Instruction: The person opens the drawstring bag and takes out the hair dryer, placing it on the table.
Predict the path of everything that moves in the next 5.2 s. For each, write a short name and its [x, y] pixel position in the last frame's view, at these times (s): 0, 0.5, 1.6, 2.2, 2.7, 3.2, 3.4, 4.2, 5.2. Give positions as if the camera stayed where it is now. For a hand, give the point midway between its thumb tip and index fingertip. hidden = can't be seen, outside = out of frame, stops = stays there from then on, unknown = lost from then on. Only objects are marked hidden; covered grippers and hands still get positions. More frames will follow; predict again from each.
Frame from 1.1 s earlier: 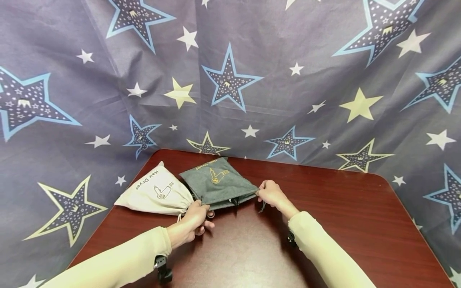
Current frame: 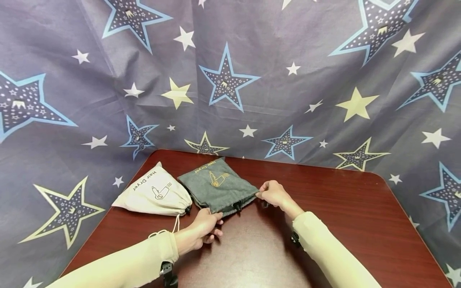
gray drawstring bag: [219, 186] [222, 187] [225, 187] [231, 190] [225, 190] stops
left hand: [215, 214] [227, 216] [235, 220] [221, 199] [195, 166] [195, 171] stops
right hand: [253, 193] [257, 191] [250, 205] [249, 204] [247, 204] [247, 203] [247, 204] [247, 204] [251, 206]

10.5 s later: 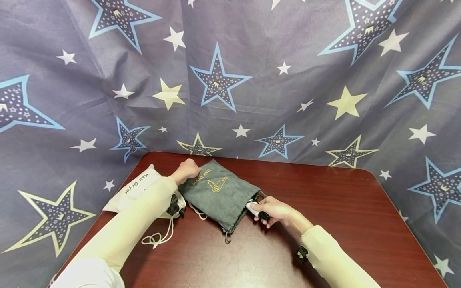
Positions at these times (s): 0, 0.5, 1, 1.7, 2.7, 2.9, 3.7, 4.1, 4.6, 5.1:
right hand: [245, 208] [245, 207] [247, 207] [250, 211] [253, 215] [254, 215] [257, 217] [258, 218] stops

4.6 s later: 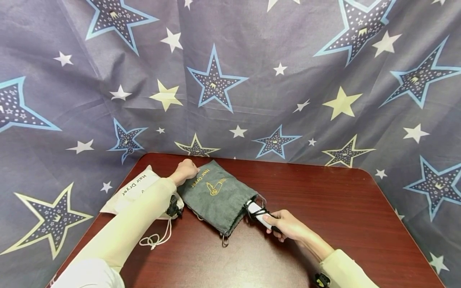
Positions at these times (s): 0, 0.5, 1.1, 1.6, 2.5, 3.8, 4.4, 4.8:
right hand: [256, 219] [257, 220] [261, 223] [261, 223] [263, 223] [267, 223] stops

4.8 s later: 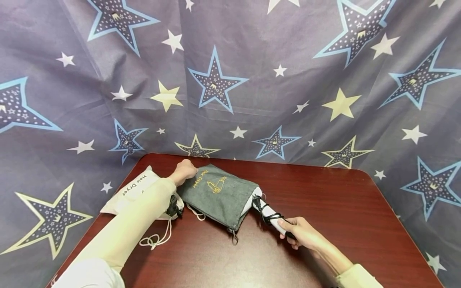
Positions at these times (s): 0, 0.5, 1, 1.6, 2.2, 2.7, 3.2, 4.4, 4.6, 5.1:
white hair dryer with black cord: [264, 208] [265, 207] [265, 206] [265, 205] [266, 204] [269, 199] [272, 199] [281, 197] [283, 196] [287, 194]
left hand: [190, 171] [190, 171] [189, 171] [186, 170] [187, 170] [185, 170] [186, 171] [201, 179] [207, 187] [213, 193]
right hand: [270, 224] [272, 224] [273, 223] [274, 223] [275, 221] [279, 220] [282, 219] [293, 218] [295, 218] [298, 216]

